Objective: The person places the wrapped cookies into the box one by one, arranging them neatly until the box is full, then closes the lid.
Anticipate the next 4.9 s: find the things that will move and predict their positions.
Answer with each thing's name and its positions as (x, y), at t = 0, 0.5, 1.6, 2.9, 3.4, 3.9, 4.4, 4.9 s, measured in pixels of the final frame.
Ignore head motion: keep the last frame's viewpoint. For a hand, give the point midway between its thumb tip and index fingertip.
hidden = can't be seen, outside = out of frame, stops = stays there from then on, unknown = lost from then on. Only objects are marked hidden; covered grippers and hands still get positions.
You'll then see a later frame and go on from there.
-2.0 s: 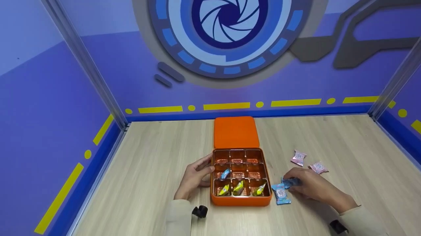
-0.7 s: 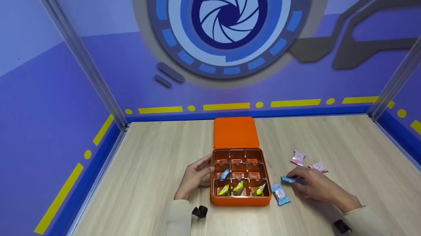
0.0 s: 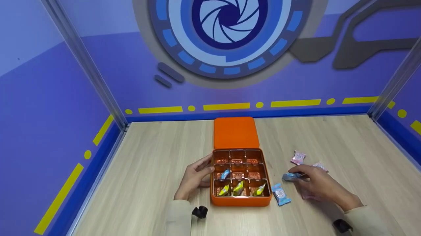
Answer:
blue wrapped cookie: (292, 176) (289, 172) (279, 162) (252, 159) (247, 161) (245, 164) (241, 167) (240, 170)
right hand: (293, 179) (292, 175) (282, 165) (255, 163) (250, 163) (246, 166) (242, 170) (241, 172)

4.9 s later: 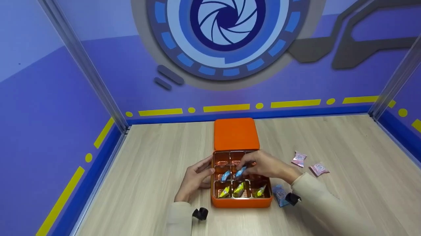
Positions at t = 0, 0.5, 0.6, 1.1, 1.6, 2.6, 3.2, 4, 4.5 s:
right hand: (242, 174) (242, 175) (242, 175) (243, 175) (243, 174) (257, 171) (268, 171) (277, 177) (279, 183)

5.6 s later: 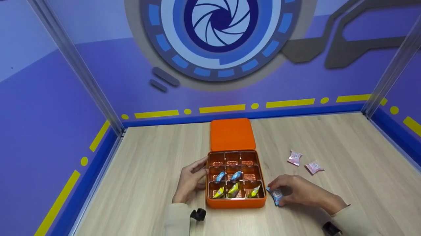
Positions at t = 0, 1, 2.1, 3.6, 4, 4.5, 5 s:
blue wrapped cookie: (276, 195) (278, 182) (280, 179) (276, 165) (271, 164) (266, 164) (261, 164)
right hand: (275, 200) (276, 185) (282, 181) (278, 167) (273, 166) (268, 167) (262, 167)

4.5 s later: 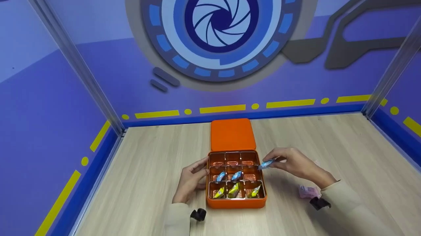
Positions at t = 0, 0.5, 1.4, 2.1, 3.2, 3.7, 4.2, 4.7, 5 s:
blue wrapped cookie: (266, 164) (262, 164) (255, 168) (254, 172) (250, 174) stops
right hand: (268, 167) (263, 167) (257, 171) (255, 174) (256, 174) (261, 171) (269, 168) (278, 163) (281, 162)

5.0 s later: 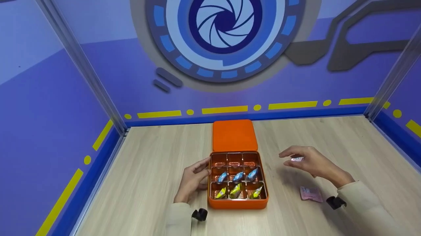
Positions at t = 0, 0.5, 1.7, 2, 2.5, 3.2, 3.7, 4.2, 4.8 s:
pink wrapped cookie: (297, 159) (297, 159) (297, 158) (297, 159) (295, 161) (295, 158) (296, 158) (292, 157) (287, 155)
right hand: (283, 163) (287, 162) (293, 163) (295, 162) (296, 163) (295, 161) (296, 161) (292, 161) (288, 158)

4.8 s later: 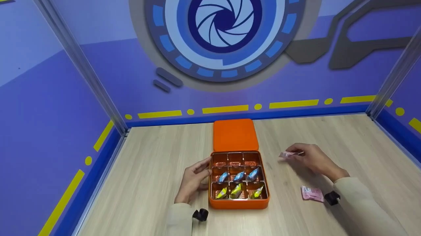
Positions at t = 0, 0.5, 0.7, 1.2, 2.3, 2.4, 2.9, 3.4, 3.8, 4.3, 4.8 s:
pink wrapped cookie: (288, 155) (282, 151) (280, 151) (275, 150) (254, 149) (251, 149) (242, 151) (234, 149) (227, 150) (222, 152) (219, 156)
right hand: (289, 157) (283, 155) (281, 155) (276, 153) (255, 151) (253, 151) (244, 153) (237, 151) (229, 151) (224, 154) (221, 158)

